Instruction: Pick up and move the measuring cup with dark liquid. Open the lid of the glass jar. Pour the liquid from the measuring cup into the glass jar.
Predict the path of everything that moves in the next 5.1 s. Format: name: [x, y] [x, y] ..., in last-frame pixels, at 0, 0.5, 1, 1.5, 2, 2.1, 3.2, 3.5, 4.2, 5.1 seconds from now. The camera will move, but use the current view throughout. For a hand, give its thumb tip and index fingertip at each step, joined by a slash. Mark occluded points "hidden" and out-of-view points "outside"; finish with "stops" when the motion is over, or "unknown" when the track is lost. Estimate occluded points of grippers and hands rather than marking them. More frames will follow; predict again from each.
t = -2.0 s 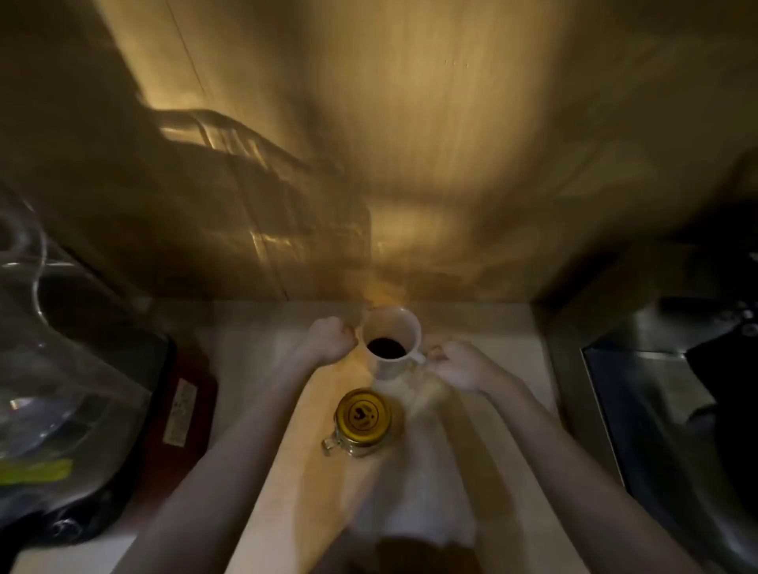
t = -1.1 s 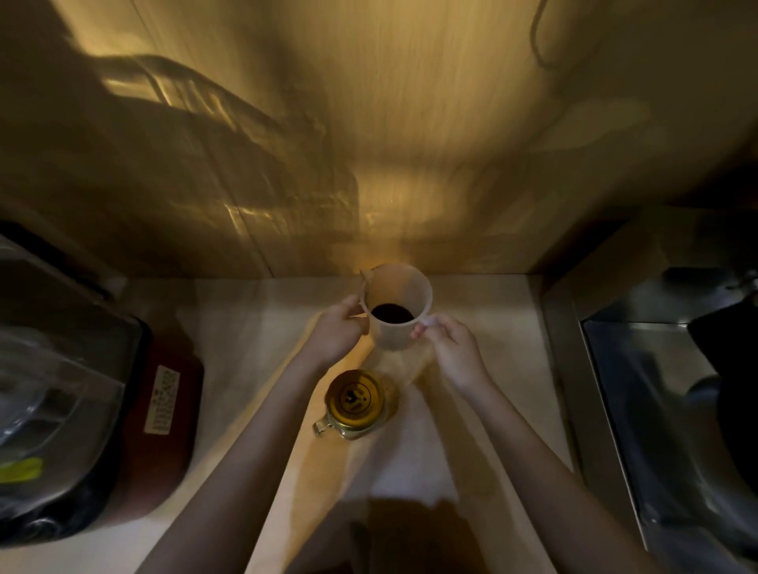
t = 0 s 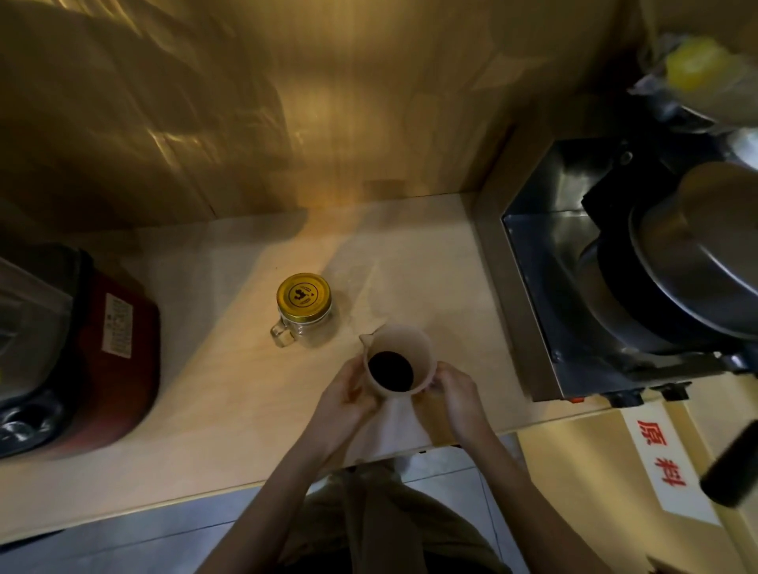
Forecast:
translucent plastic measuring cup: [399, 360] [393, 365] [393, 365] [393, 365] [393, 365] [393, 365] [393, 362] [384, 350] [380, 309] [371, 157]
glass jar with handle: [307, 320] [307, 320] [296, 319] [307, 310] [307, 310] [308, 311] [307, 307] [308, 308] [311, 306] [293, 250]
gold metal jar lid: [303, 296] [303, 296] [300, 298] [331, 248] [363, 291] stops
left hand: [382, 397]/[379, 353] [331, 366]/[343, 354] [324, 336]/[270, 279] [331, 329]/[297, 285] [329, 330]/[295, 289] [329, 329]/[294, 289] [332, 334]/[292, 288] [309, 329]/[277, 294] [279, 312]/[287, 327] [240, 195]/[238, 247]
right hand: [436, 373]/[426, 393] [443, 341]/[430, 347] [282, 323]/[294, 250] [313, 258]/[323, 216] [360, 313]/[364, 261] [363, 316]/[365, 260] [423, 366]/[414, 381] [416, 352]/[416, 378] [414, 299]/[413, 322] [378, 53]/[419, 134]

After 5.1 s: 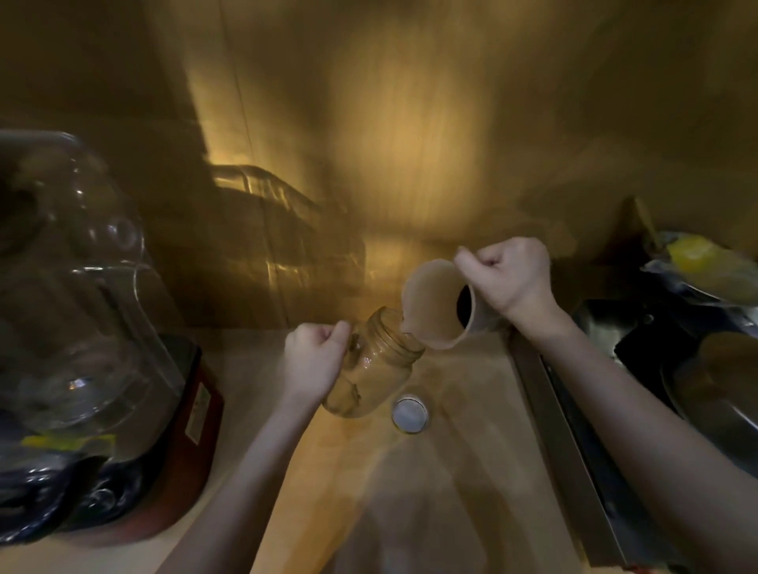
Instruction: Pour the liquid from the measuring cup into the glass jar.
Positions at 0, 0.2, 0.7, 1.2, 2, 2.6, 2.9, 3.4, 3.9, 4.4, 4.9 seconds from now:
translucent plastic measuring cup: [448, 304] [435, 306] [432, 291] [434, 283] [436, 269] [438, 266] [437, 268] [433, 264] stops
glass jar with handle: [373, 365] [379, 365] [386, 362] [392, 350] [399, 343] stops
left hand: [344, 319]/[336, 357] [354, 319]/[337, 368] [356, 318]/[348, 359] [360, 310]/[358, 347] [367, 303]/[370, 335] [368, 299]/[371, 330] [369, 302]/[371, 334] [368, 299]/[372, 332] [369, 300]/[373, 331] [367, 300]/[371, 335] [366, 301]/[370, 342]
right hand: [461, 245]/[485, 294] [434, 244]/[465, 285] [422, 224]/[461, 263] [415, 223]/[453, 253] [413, 210]/[454, 238] [410, 215]/[448, 240] [409, 216]/[446, 242] [400, 213]/[434, 235] [396, 216]/[429, 236] stops

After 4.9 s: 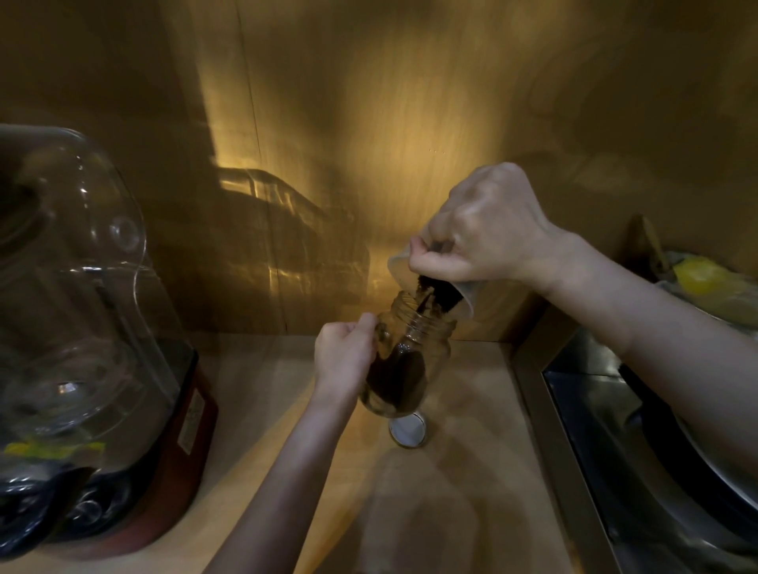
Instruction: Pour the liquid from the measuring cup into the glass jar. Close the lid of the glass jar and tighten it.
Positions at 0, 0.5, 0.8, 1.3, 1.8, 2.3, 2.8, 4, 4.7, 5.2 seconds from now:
translucent plastic measuring cup: [441, 275] [441, 268] [440, 271] [439, 259] [438, 252] [443, 236] [448, 225] [450, 226] [400, 327] [374, 350]
glass jar with handle: [406, 355] [405, 353] [405, 354] [406, 352] [405, 352] [408, 351] [407, 351] [404, 359] [368, 411] [354, 424]
left hand: [372, 312]/[376, 356] [371, 313]/[376, 355] [372, 312]/[376, 352] [372, 309]/[376, 349] [369, 313]/[372, 343] [368, 314]/[373, 346] [366, 311]/[373, 342] [369, 319]/[373, 350] [329, 374]/[337, 410] [317, 404]/[323, 432]
right hand: [408, 226]/[437, 248] [403, 226]/[434, 245] [404, 227]/[434, 247] [400, 222]/[432, 241] [393, 218]/[429, 235] [398, 213]/[446, 234] [397, 222]/[443, 241] [387, 241]/[436, 253] [427, 311]/[429, 324] [404, 352]/[394, 366]

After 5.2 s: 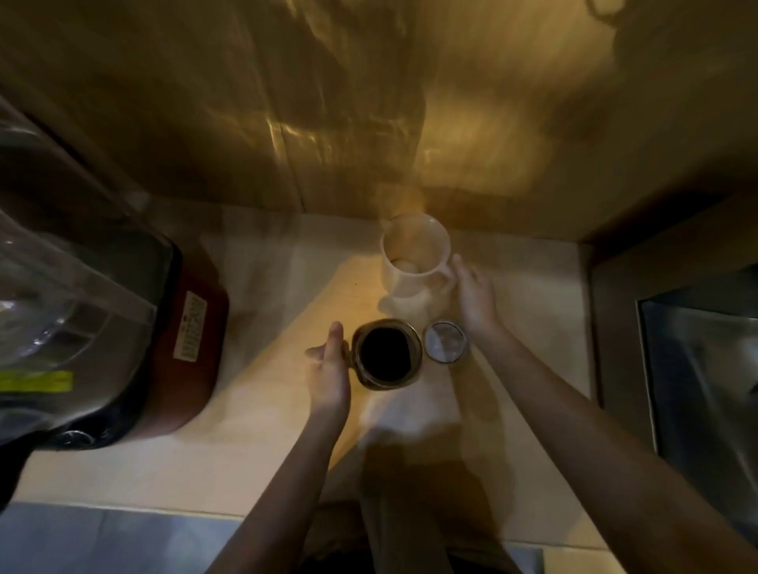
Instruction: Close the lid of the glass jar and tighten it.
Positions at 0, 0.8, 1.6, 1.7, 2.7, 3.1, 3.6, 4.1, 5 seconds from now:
glass jar with handle: [384, 354] [389, 365] [381, 367] stops
gold metal jar lid: [444, 342] [450, 345] [417, 361] [402, 362] [385, 359] [387, 359] [388, 371] [395, 362] [393, 362]
left hand: [339, 324]/[345, 363] [350, 337]/[353, 370] [400, 405]/[378, 331] stops
right hand: [455, 259]/[439, 278] [431, 364]/[454, 311] [407, 400]/[408, 292] [390, 401]/[384, 299] [363, 377]/[386, 331] [362, 369]/[393, 332] [381, 351]/[441, 378] [404, 395]/[422, 350] [390, 387]/[388, 322]

